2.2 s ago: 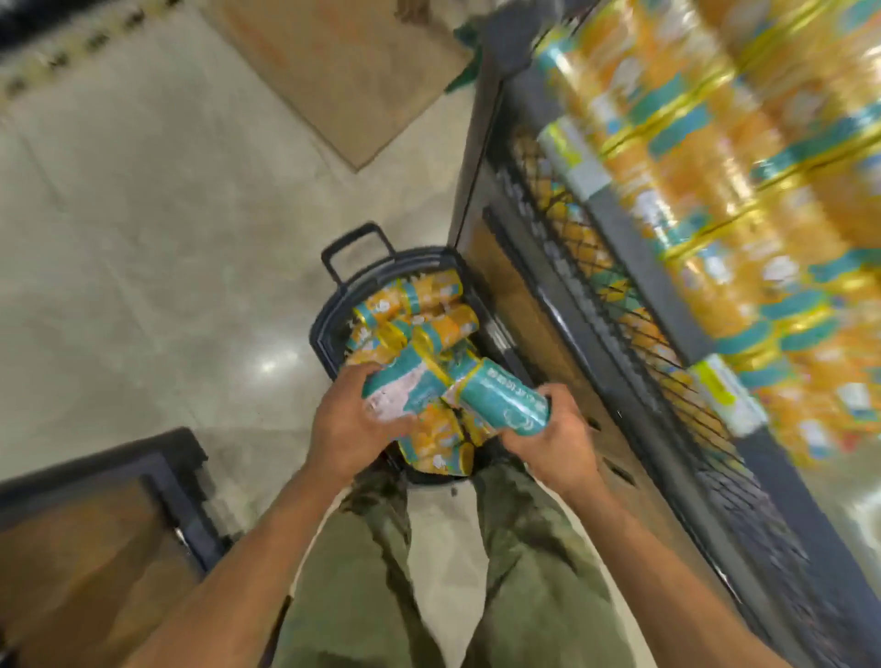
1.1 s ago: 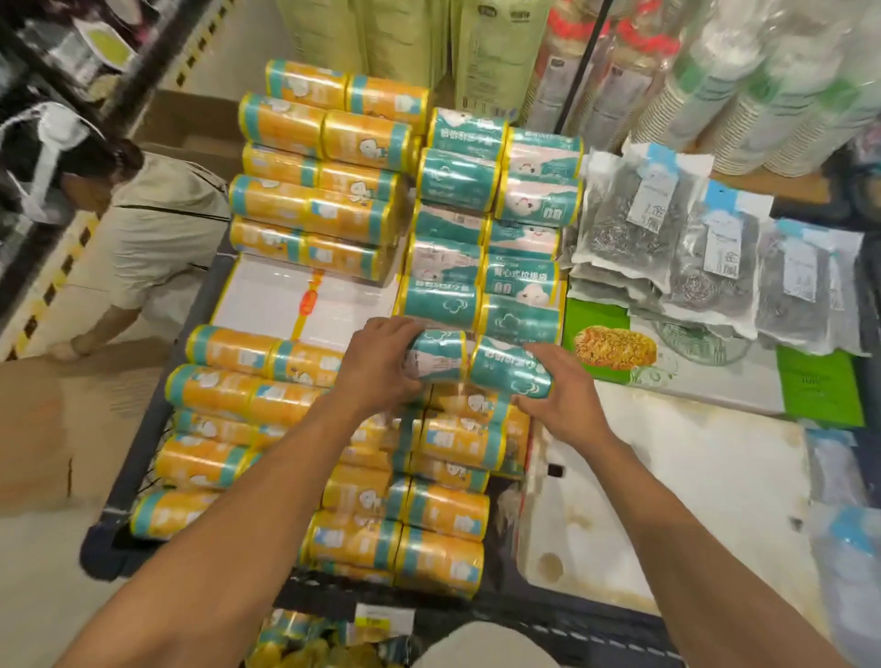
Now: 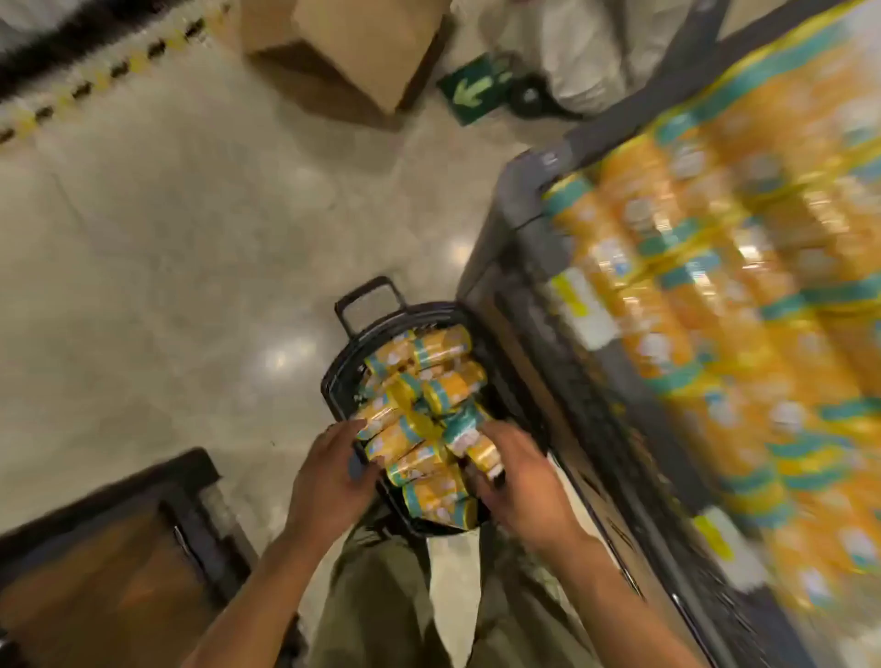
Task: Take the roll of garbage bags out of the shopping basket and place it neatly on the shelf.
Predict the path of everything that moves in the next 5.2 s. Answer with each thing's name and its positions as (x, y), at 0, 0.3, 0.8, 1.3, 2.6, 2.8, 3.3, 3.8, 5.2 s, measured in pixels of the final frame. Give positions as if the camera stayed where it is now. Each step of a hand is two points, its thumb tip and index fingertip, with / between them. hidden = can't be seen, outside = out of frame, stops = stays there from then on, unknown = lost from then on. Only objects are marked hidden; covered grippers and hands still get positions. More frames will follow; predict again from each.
orange garbage bag roll: (396, 439) (401, 432) (400, 441) (453, 361) outside stops
orange garbage bag roll: (454, 386) (440, 389) (441, 408) (635, 432) outside outside stops
orange garbage bag roll: hidden (371, 408) (371, 408) (371, 408) (371, 408) (371, 408) (371, 408) (385, 407) outside
orange garbage bag roll: (442, 346) (442, 346) (442, 346) (442, 346) (442, 346) (442, 346) (442, 346) (429, 351) outside
left hand: (380, 462)/(368, 425) (397, 452)/(382, 428) (400, 470)/(380, 435) (434, 442)/(439, 338) outside (791, 133)/(784, 44) (358, 446)/(338, 414) (386, 428)/(369, 399) (879, 71)/outside
right hand: (468, 464)/(477, 429) (445, 414)/(441, 377) (445, 436)/(448, 395) (592, 498)/(660, 413) outside outside (433, 392)/(438, 354) (430, 372)/(421, 345) outside

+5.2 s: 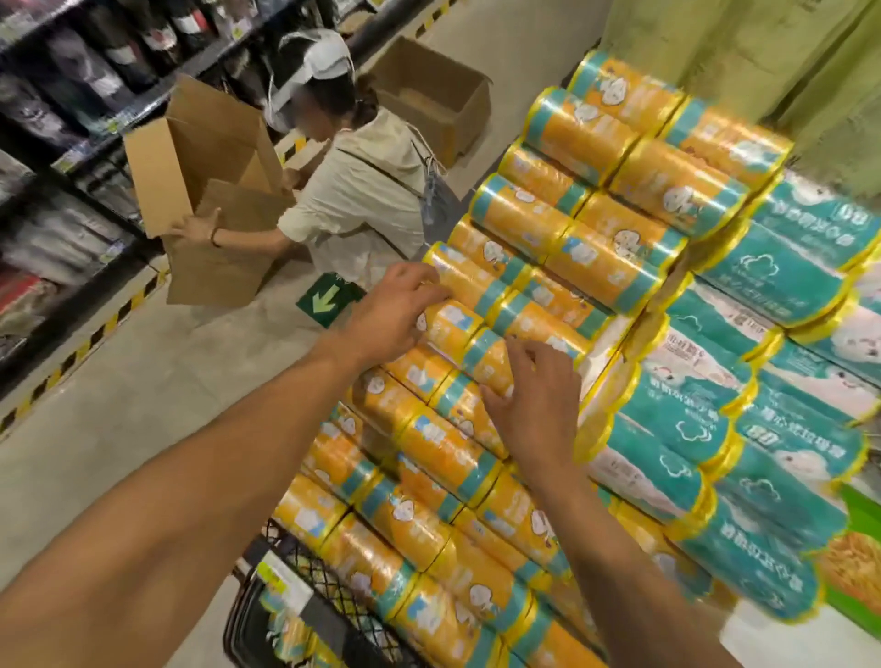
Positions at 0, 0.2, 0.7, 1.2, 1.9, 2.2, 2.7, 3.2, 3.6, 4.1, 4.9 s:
orange garbage bag roll: outside outside outside outside outside outside outside outside (418, 339) (485, 257) hidden
orange garbage bag roll: hidden hidden hidden (388, 650) (389, 635) (376, 642) (343, 664) outside (541, 356) (555, 294) hidden
left hand: (420, 344)/(441, 297) (430, 347)/(442, 296) outside outside outside/(326, 665) outside/(332, 664) outside outside (402, 374)/(415, 300) (467, 290)/(499, 236) outside
right hand: (486, 389)/(514, 345) (485, 389)/(517, 346) outside/(273, 649) outside/(377, 639) (386, 667)/(380, 624) outside/(372, 637) outside/(341, 659) outside/(312, 665) (521, 385)/(572, 338) (542, 321)/(580, 280) outside

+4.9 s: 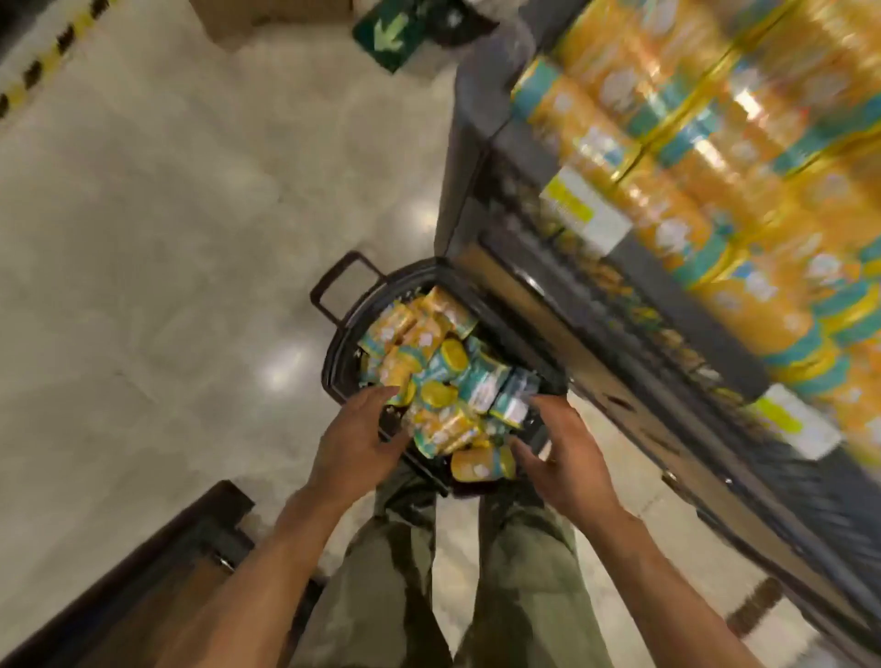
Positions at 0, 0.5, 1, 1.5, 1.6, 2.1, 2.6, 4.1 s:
orange garbage bag roll: (398, 372) (393, 374) (416, 344) (395, 365) (443, 315) outside outside hidden
orange garbage bag roll: hidden (441, 428) (458, 420) (590, 436) (774, 435) outside outside hidden
left hand: (412, 430)/(394, 391) (407, 390)/(389, 374) (413, 370)/(395, 349) (372, 459)/(347, 376) (399, 440)/(382, 326) outside outside (398, 392)/(381, 373)
right hand: (512, 446)/(526, 407) (446, 434)/(451, 397) (464, 424)/(473, 395) (615, 484)/(660, 426) (767, 483)/(848, 422) outside outside (408, 334)/(399, 306)

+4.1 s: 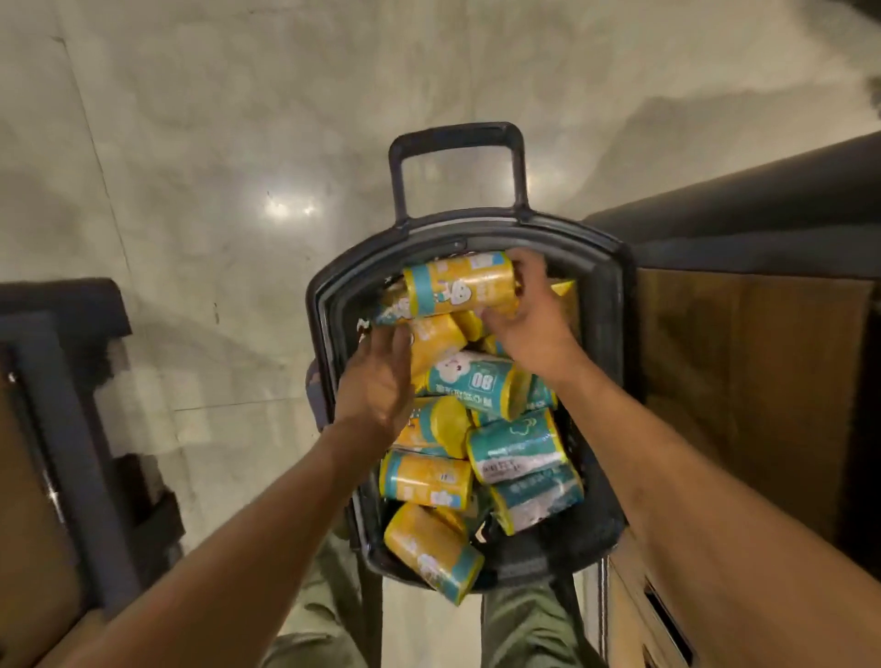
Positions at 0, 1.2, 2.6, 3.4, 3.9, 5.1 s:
orange garbage bag roll: (431, 424) hidden hidden (447, 428) (448, 564) hidden
orange garbage bag roll: (432, 551) (432, 551) hidden (431, 551) outside hidden

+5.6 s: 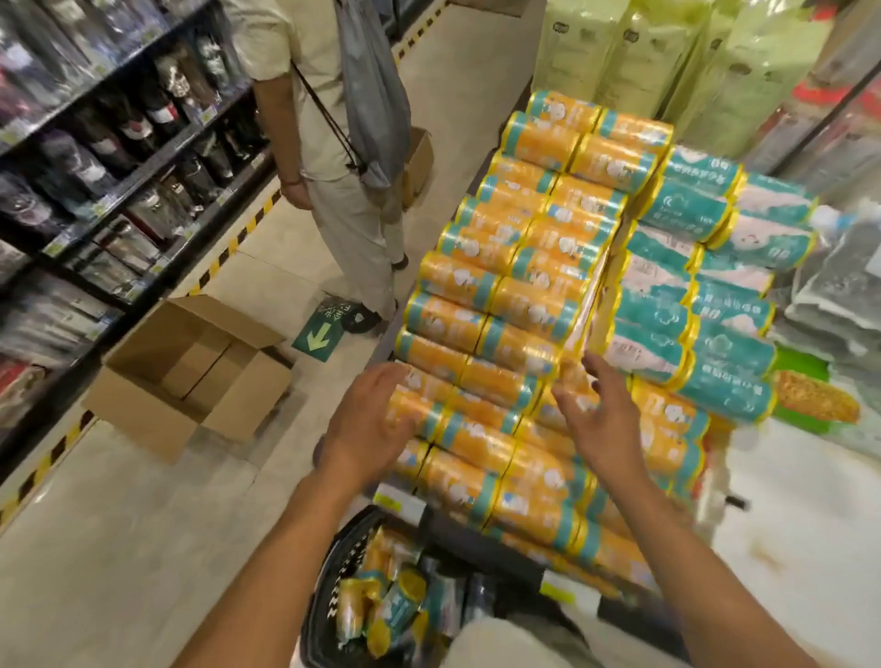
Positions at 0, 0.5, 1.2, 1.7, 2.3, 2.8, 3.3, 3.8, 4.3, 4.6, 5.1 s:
orange garbage bag roll: hidden hidden (368, 560) (347, 580) (276, 631) (407, 402) (421, 390) (412, 389) stops
orange garbage bag roll: (393, 546) (393, 546) (394, 545) (390, 554) outside (503, 440) (483, 417) stops
left hand: (410, 422)/(401, 378) (343, 645)/(338, 609) (382, 584)/(360, 563) (344, 610)/(341, 582) outside/(268, 605) (389, 428)/(394, 378) (395, 411)/(400, 364) (325, 605)/(324, 558) (357, 637)/(345, 608) (361, 618)/(333, 596) (363, 618)/(339, 597)
right hand: (553, 400)/(580, 367) outside/(440, 655) (395, 570)/(415, 551) (389, 578)/(411, 553) outside (507, 473)/(529, 426) (489, 445)/(504, 405) (436, 655)/(462, 609) outside outside/(449, 651) outside/(437, 652)

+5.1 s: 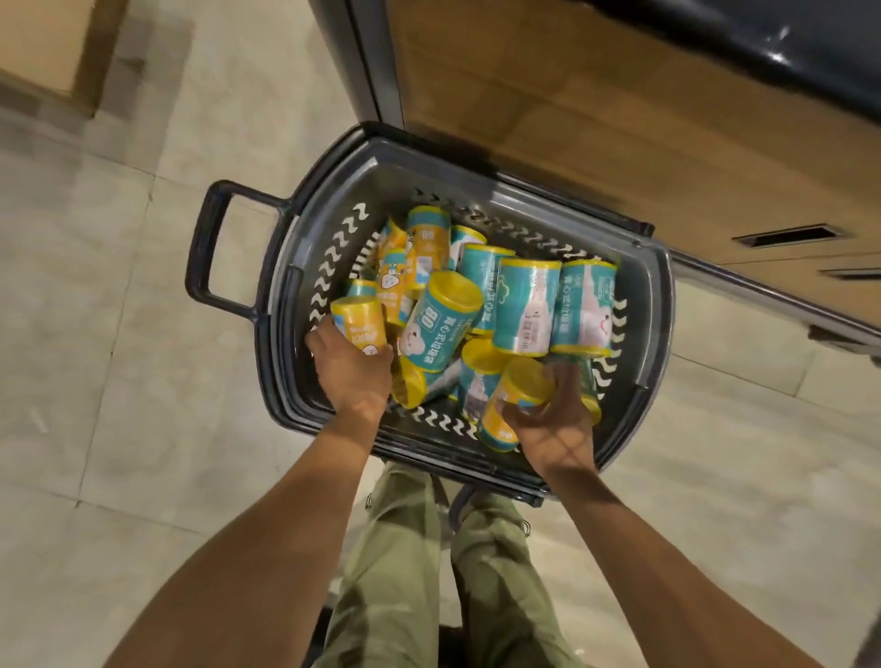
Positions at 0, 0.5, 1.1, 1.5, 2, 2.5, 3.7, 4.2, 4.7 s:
orange garbage bag roll: (516, 402) (793, 505) hidden hidden hidden hidden hidden hidden hidden
right hand: (497, 404)/(537, 377) outside unknown

